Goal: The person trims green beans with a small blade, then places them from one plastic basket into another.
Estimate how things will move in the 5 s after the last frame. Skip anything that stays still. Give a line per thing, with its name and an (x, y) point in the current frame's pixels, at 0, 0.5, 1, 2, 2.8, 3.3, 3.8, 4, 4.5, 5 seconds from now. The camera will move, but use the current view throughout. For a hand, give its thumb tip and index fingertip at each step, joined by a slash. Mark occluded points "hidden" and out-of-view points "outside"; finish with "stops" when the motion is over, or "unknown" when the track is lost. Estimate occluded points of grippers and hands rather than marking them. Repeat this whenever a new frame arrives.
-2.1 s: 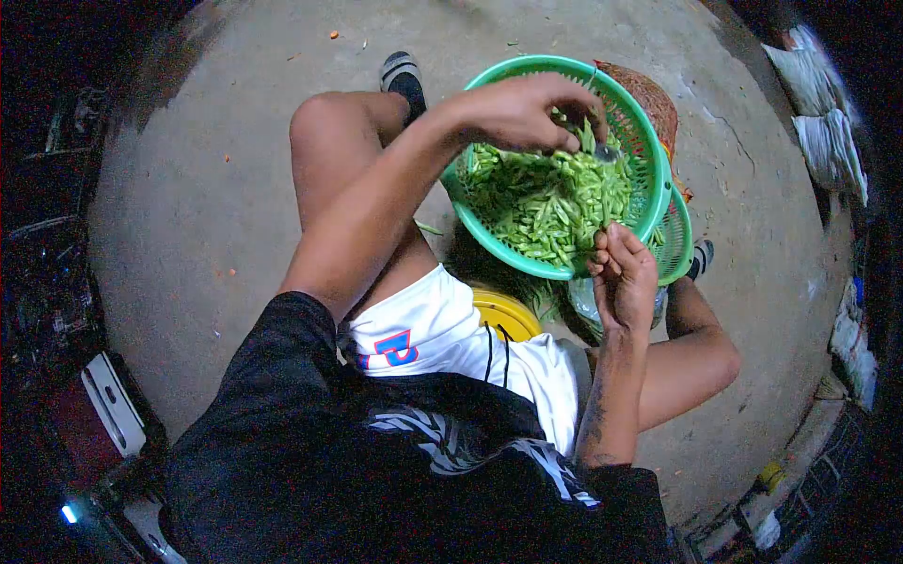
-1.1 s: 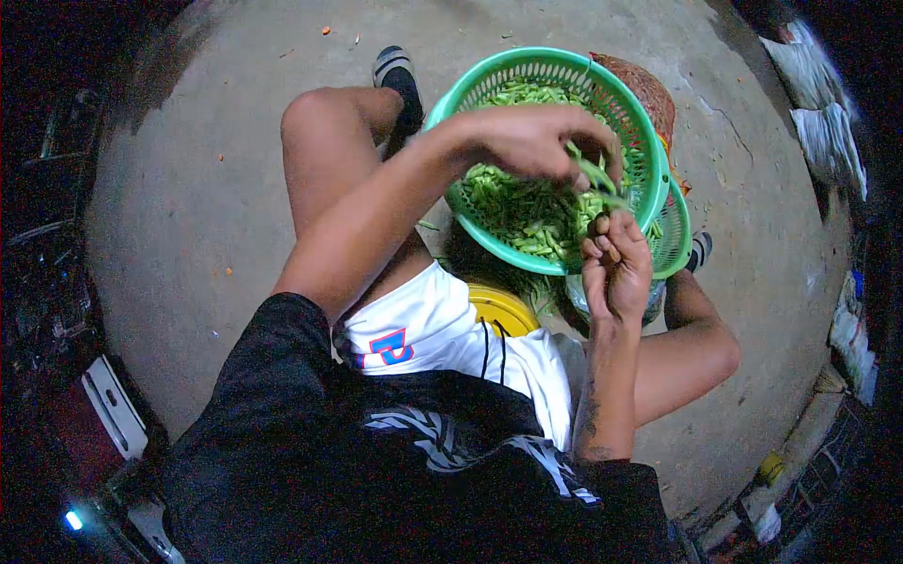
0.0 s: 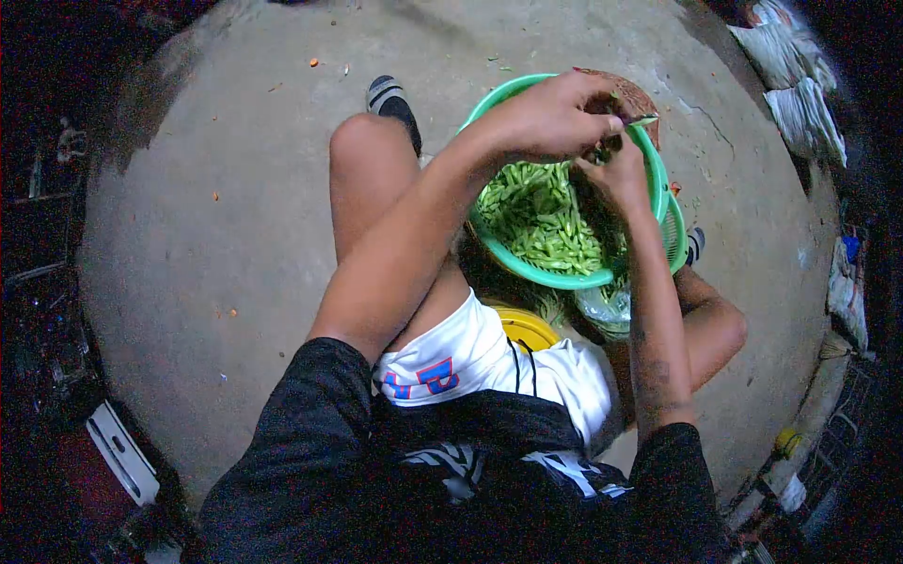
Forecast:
small knife: (632, 123) (626, 136) (620, 147) (612, 161) (621, 91) (623, 118) (634, 143) (641, 153) (638, 177) (636, 169)
bunch of whole green beans: hidden hidden hidden (697, 192) (670, 184) (651, 226) (657, 253) (654, 257) (650, 270) (649, 269)
left hand: (618, 130)/(627, 122) (572, 170)/(581, 156) (602, 158)/(616, 142) (611, 169)/(583, 154) (614, 103)/(613, 89) (612, 129)/(616, 114) (618, 153)/(628, 138) (626, 162)/(636, 146) (620, 182)/(633, 167) (626, 179)/(633, 158)
right hand: (582, 159)/(594, 124) (704, 159)/(701, 159) (649, 210)/(660, 209) (692, 186)/(686, 189) (652, 160)/(652, 160) (647, 186)/(632, 179) (661, 211)/(646, 207) (655, 219)/(643, 213) (659, 226)/(653, 220) (659, 227)/(654, 221)

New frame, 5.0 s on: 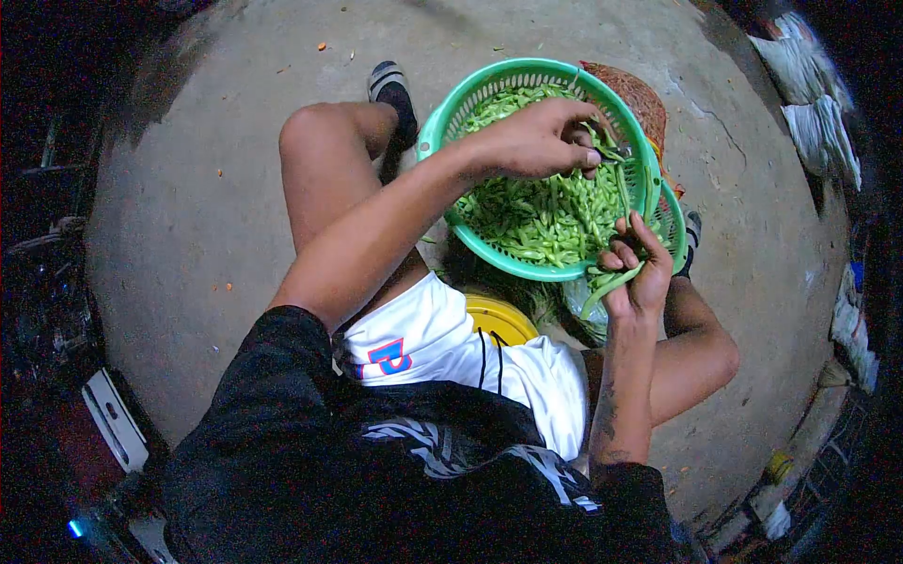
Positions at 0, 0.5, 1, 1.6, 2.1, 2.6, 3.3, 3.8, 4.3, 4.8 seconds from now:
small knife: (612, 152) (592, 126) (604, 172) (591, 141) (600, 170) (608, 188) (603, 189) (596, 178) (596, 165) (591, 166)
bunch of whole green beans: (625, 265) (624, 269) (620, 268) (619, 267) (615, 263) (613, 262) (612, 264) stops
left hand: (599, 163)/(610, 142) (581, 144)/(598, 122) (590, 174)/(608, 157) (579, 153)/(599, 134) (588, 173)/(609, 157) (589, 191)/(610, 169) (591, 189)/(612, 175) (580, 186)/(602, 171) (584, 175)/(602, 160) (577, 165)/(594, 148)
right hand: (639, 219)/(635, 213) (640, 222)/(635, 221) (635, 222)/(630, 219) (635, 220)/(629, 216) (632, 216)/(625, 210) (631, 211)/(622, 205) (625, 212)/(616, 206) (624, 214)/(615, 205) (622, 210)/(602, 201) (617, 219)/(597, 212)

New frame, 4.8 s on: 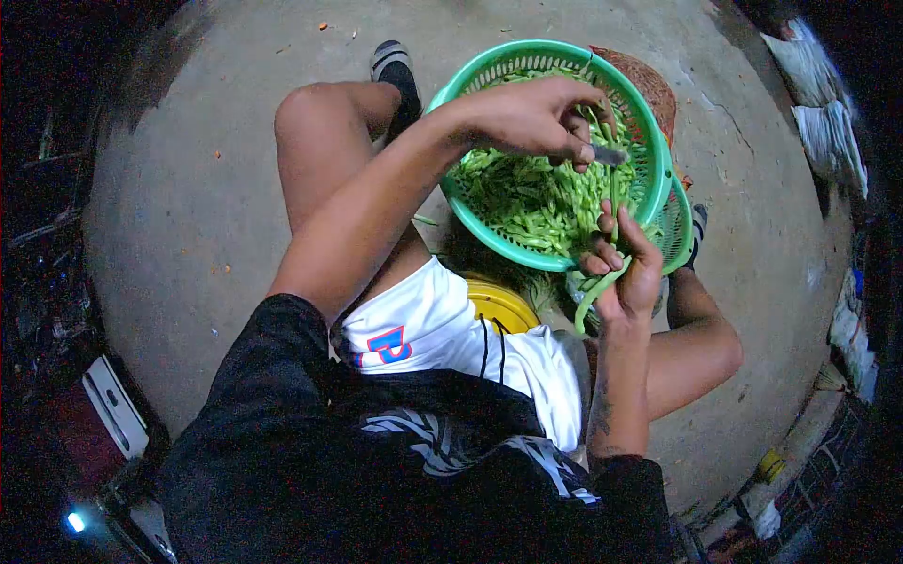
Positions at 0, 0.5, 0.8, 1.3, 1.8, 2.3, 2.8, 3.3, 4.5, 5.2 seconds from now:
small knife: (605, 155) (601, 142) (610, 166) (601, 138) (611, 192) (600, 134) (616, 200) (614, 191) (603, 160) (607, 178)
left hand: (591, 154)/(608, 137) (590, 152)/(607, 137) (591, 170)/(612, 155) (586, 150)/(607, 133) (593, 192)/(617, 173) (583, 141)/(601, 122) (588, 200)/(617, 183) (591, 192)/(618, 174) (581, 163)/(600, 147) (590, 186)/(610, 169)

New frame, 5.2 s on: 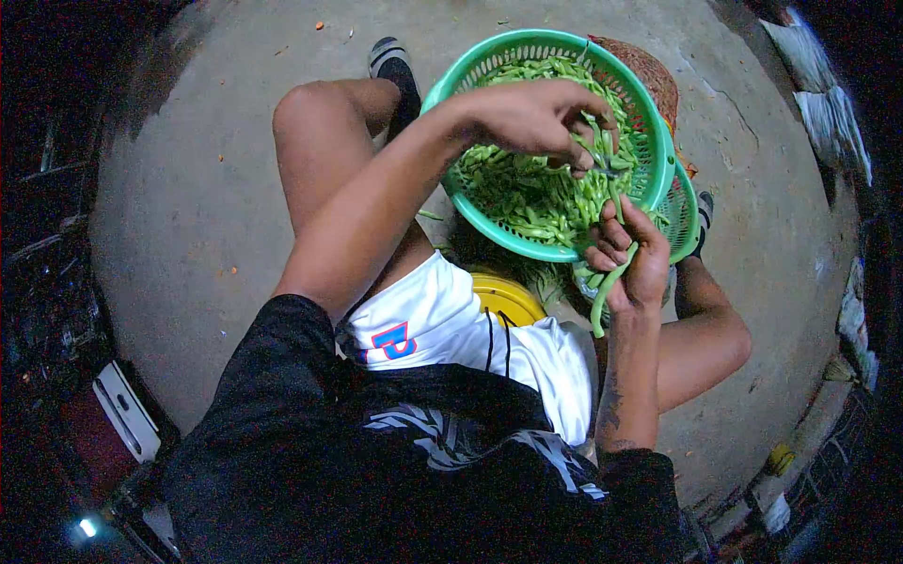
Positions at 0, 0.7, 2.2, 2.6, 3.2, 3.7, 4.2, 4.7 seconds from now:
small knife: (607, 165) (608, 179) (607, 166) (605, 173) (599, 147) (602, 131) (603, 167) (600, 137)
bunch of whole green beans: (622, 257) (620, 255) (621, 254) (620, 255) (623, 257) (626, 218) (613, 209) (623, 228)
left hand: (590, 174)/(611, 156) (585, 179)/(610, 158) (588, 170)/(603, 146) (587, 179)/(605, 154) (589, 155)/(616, 137) (589, 143)/(610, 125) (585, 172)/(604, 162) (582, 143)/(595, 126)
right hand: (631, 199)/(611, 208) (629, 196)/(607, 201) (629, 194)/(616, 197) (628, 192)/(622, 194) (632, 196)/(628, 196) (644, 172)/(622, 157) (589, 185)/(582, 181) (623, 191)/(611, 189)

